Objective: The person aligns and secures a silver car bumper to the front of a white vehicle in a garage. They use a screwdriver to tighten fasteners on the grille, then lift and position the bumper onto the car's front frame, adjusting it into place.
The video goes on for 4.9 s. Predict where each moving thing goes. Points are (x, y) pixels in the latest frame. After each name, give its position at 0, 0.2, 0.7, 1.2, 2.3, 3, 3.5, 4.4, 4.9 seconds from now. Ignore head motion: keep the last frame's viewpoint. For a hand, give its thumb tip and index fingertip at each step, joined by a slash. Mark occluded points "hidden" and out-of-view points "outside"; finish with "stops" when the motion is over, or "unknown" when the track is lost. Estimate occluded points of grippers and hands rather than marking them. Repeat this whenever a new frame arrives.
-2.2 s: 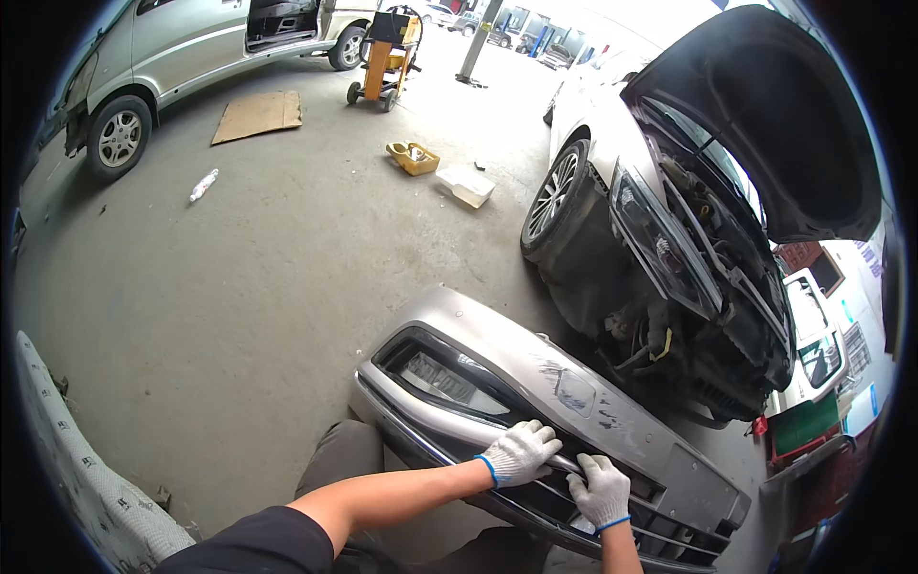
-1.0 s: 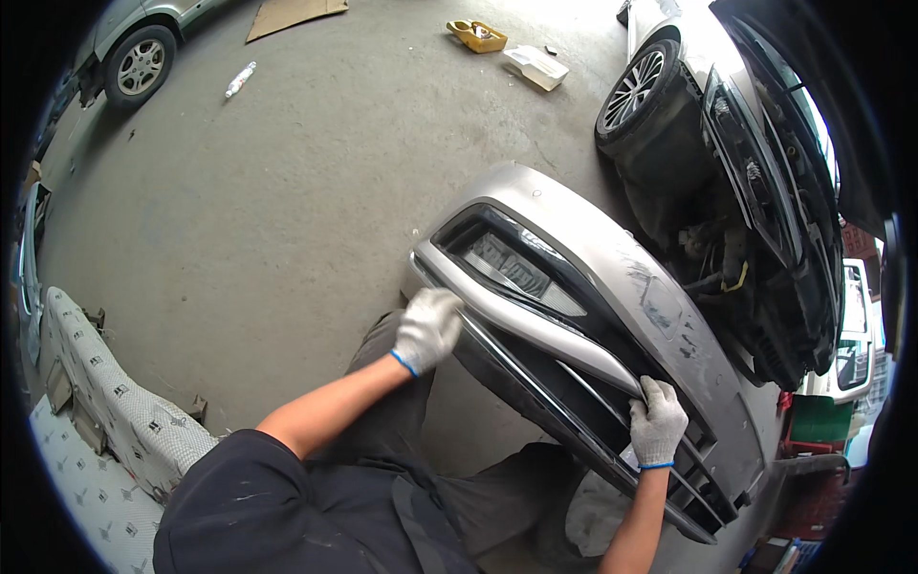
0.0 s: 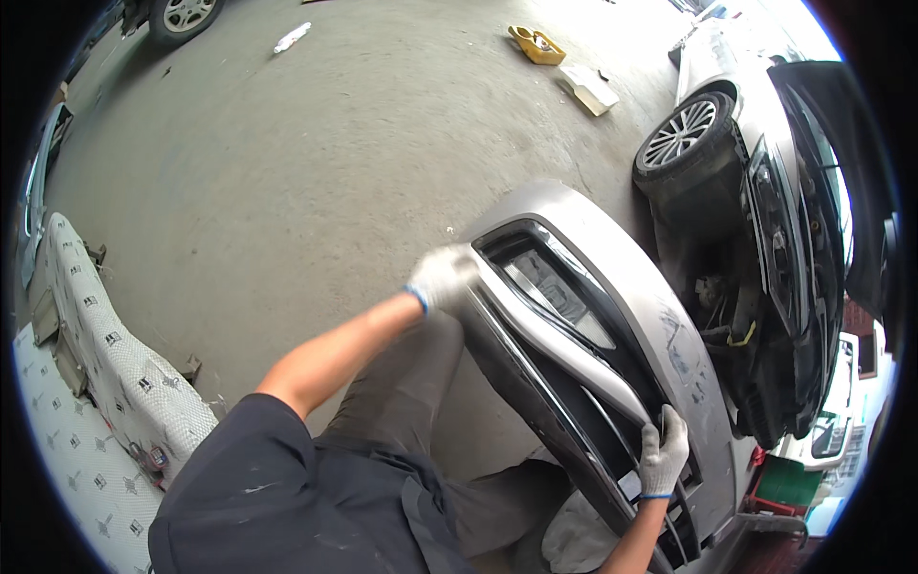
silver car bumper: (624, 362) (620, 366) (617, 353) (612, 347) (601, 323) (602, 309) (598, 310) (597, 307) (616, 307)
left hand: (480, 272)/(475, 262) (520, 368)/(521, 358) (433, 268)/(437, 258) (440, 264)/(451, 260) (453, 261)/(452, 252) (464, 266)/(464, 264) (458, 270)/(458, 261) (465, 266)/(462, 261) (463, 267)/(455, 251)
right hand: (653, 428)/(663, 414) (566, 401)/(563, 388) (502, 319)/(504, 301) (501, 316)/(505, 300) (461, 243)/(469, 241) (445, 233)/(450, 250) (448, 235)/(455, 252) (445, 235)/(453, 251) (475, 273)/(490, 291)

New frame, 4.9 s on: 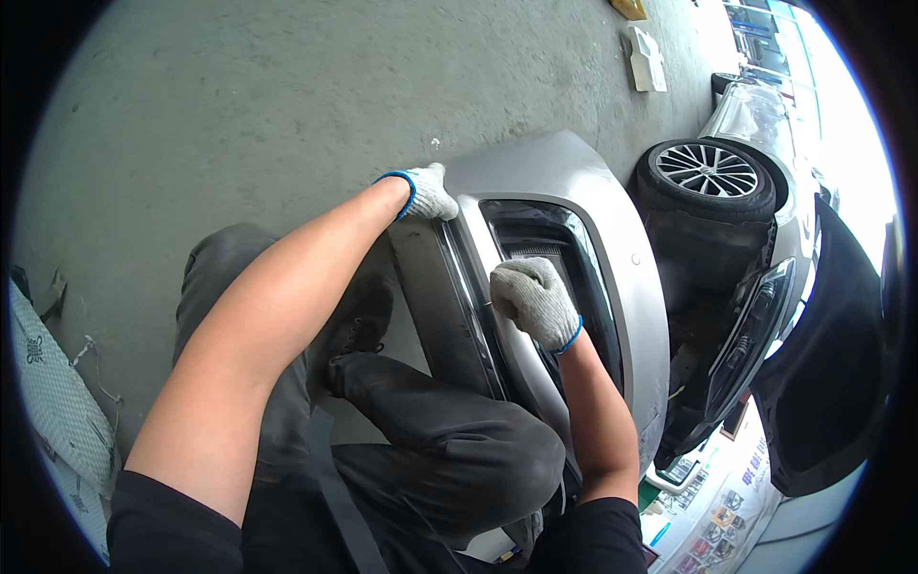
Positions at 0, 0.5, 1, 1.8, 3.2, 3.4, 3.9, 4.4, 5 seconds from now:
silver car bumper: (610, 359) (604, 368) (608, 366) (610, 372) (579, 397) (569, 392) (576, 427) (590, 485) (564, 479)
blue-handled screwdriver: (499, 297) (521, 298) (544, 266) hidden hidden hidden (670, 429) (571, 565) (554, 542)
left hand: (445, 215)/(435, 177) (444, 217)/(429, 191) (440, 210)/(432, 210) (437, 185)/(441, 181) (453, 221)/(449, 210) (498, 200)/(487, 193) (626, 279)/(616, 278) (619, 435)/(617, 428) (524, 513)/(542, 507)
right hand: (488, 276)/(498, 307) (482, 283)/(481, 301) (502, 242)/(503, 280) (532, 206)/(514, 237) (668, 431)/(670, 429) (667, 428)/(669, 426) (670, 416)/(672, 416) (586, 556)/(591, 557) (565, 534)/(570, 541)

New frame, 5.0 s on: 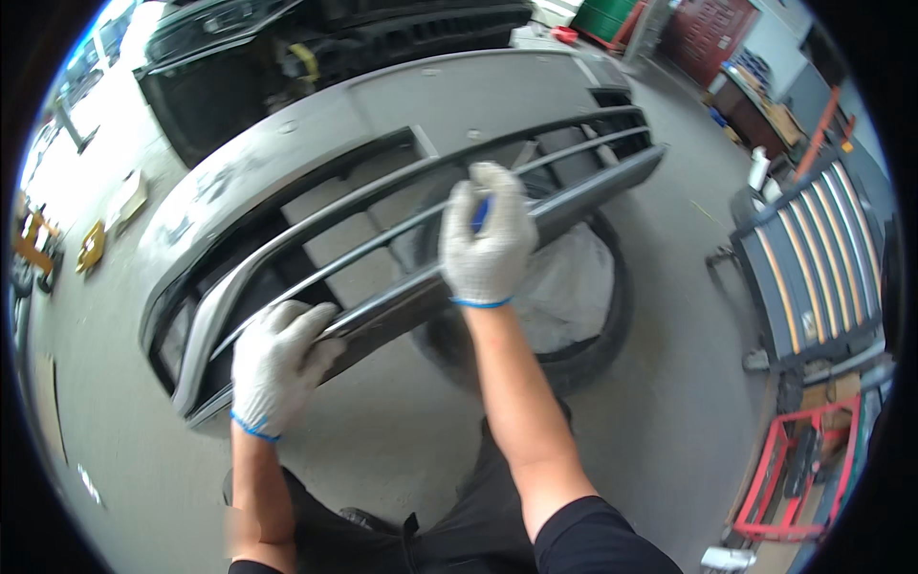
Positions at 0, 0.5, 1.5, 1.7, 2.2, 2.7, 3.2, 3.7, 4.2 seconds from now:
silver car bumper: (387, 201) (392, 186) (336, 217) stops
blue-handled screwdriver: (482, 205) (421, 212) (308, 277) (292, 294) (312, 240) (304, 215) (297, 233) (287, 230) (244, 307)
left hand: (335, 347)/(325, 313) (320, 350)/(316, 315) (131, 306)/(138, 288) (137, 300)/(150, 287) (256, 308)/(256, 292) (308, 346)/(298, 324) (406, 387)/(389, 388) (287, 346)/(281, 330) (300, 362)/(290, 344)
right hand: (460, 183)/(475, 166) (382, 220)/(397, 195) (294, 295)/(285, 272) (282, 311)/(268, 291) (300, 256)/(291, 232) (307, 228)/(305, 197) (337, 212)/(295, 211) (332, 219)/(288, 210) (246, 345)/(211, 307)

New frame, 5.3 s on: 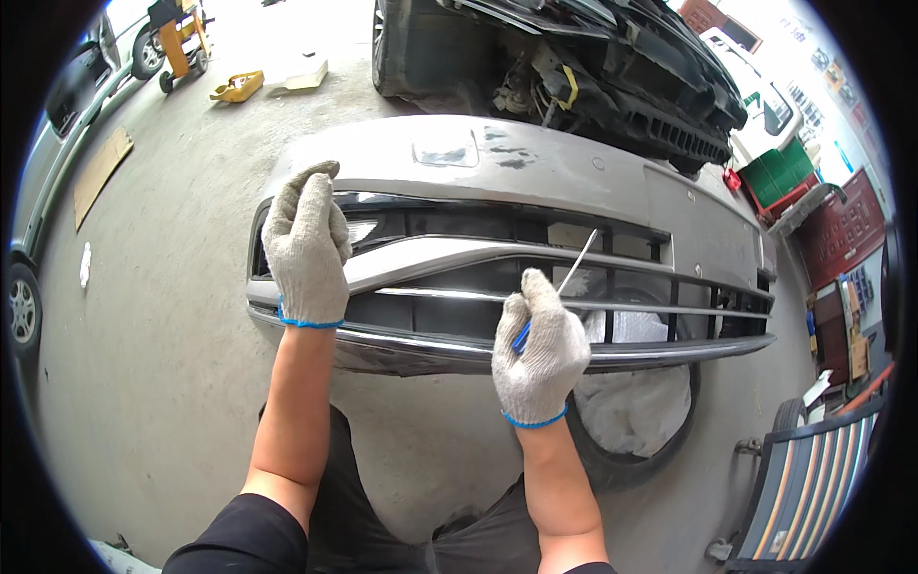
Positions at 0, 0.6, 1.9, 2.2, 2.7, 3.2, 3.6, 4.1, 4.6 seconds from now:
blue-handled screwdriver: (552, 298) (493, 296) (593, 282) (585, 280) (573, 278) (569, 281) (562, 282) stops
left hand: (323, 180)/(339, 168) (312, 184)/(329, 175) (460, 252)/(457, 217) (375, 215)/(372, 200) (355, 213)/(338, 198) (397, 214)/(380, 204) (431, 224)/(429, 203) (504, 279)/(508, 233) (422, 209)/(405, 215)
right hand: (514, 300)/(530, 272) (455, 307)/(467, 278) (565, 285)/(570, 259) (556, 282)/(561, 257) (542, 281)/(553, 256) (538, 281)/(548, 256) (531, 283)/(542, 261) (527, 288)/(541, 265) (520, 287)/(537, 265)

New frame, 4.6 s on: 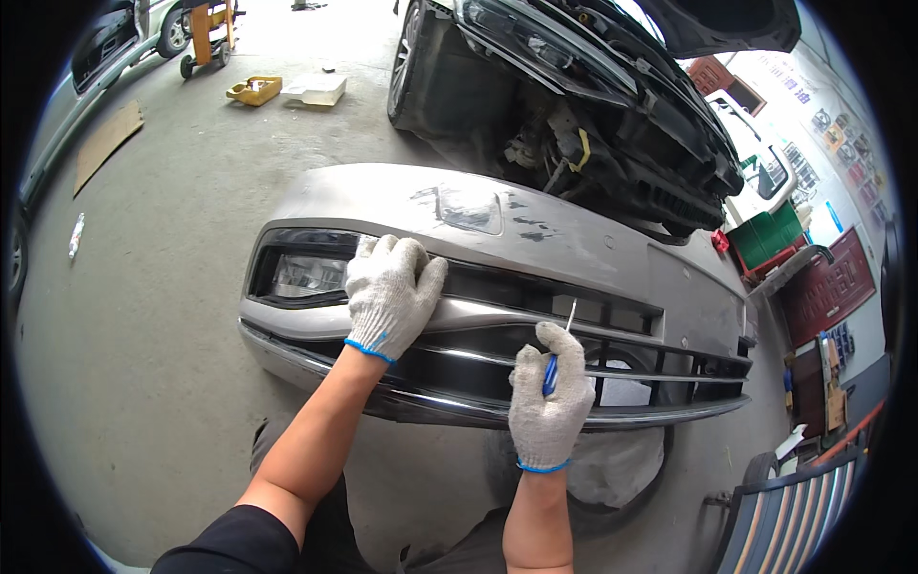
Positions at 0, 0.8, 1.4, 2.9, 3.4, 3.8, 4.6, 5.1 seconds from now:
blue-handled screwdriver: (559, 352) (544, 356) (542, 340) hidden hidden hidden hidden (558, 295)
left hand: (434, 261)/(417, 265) (412, 255)/(399, 268) (456, 295)/(442, 298) (352, 235)/(344, 230) (283, 257)/(264, 272) (281, 273)/(255, 279) (336, 250)/(335, 233) (325, 221)/(305, 204)
right hand: (523, 350)/(541, 331) (510, 360)/(529, 334) (535, 365)/(536, 350) (581, 307)/(585, 281) (580, 308)/(581, 292) (574, 310)/(570, 297) (577, 308)/(576, 299) (555, 307)/(552, 296)

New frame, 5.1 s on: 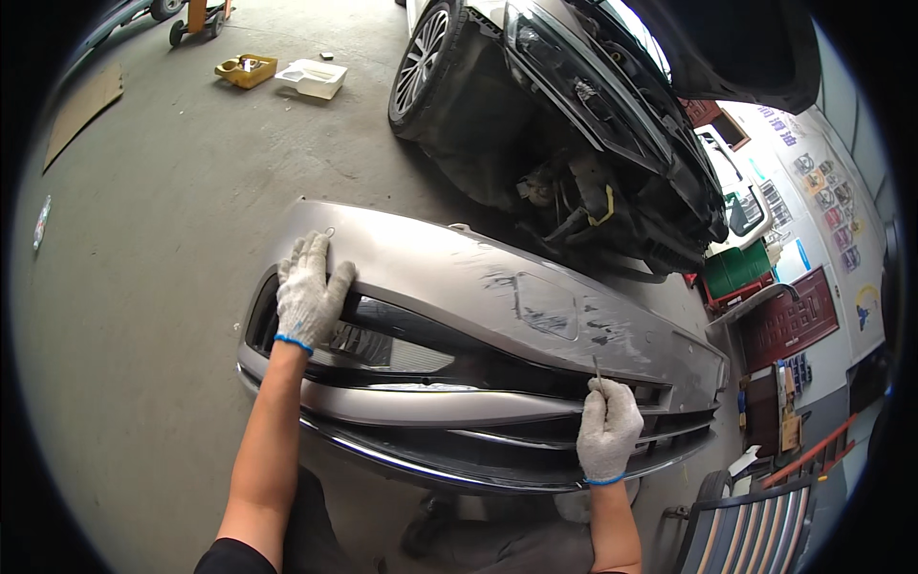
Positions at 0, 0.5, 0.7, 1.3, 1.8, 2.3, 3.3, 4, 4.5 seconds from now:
blue-handled screwdriver: (600, 382) hidden hidden hidden (598, 374) (612, 380) (569, 375) outside hidden
left hand: (347, 268)/(318, 240) (467, 338)/(439, 276) (475, 345)/(452, 279) (500, 376)/(499, 310) (479, 386)/(482, 326) (488, 387)/(491, 324) (454, 371)/(472, 316) (654, 569)/outside unknown
right hand: (596, 392)/(594, 382) (607, 390)/(602, 381) (611, 383)/(606, 375) (598, 378)/(599, 374) (595, 385)/(593, 380) (606, 392)/(600, 388) (571, 386)/(575, 390) outside/(712, 570) unknown

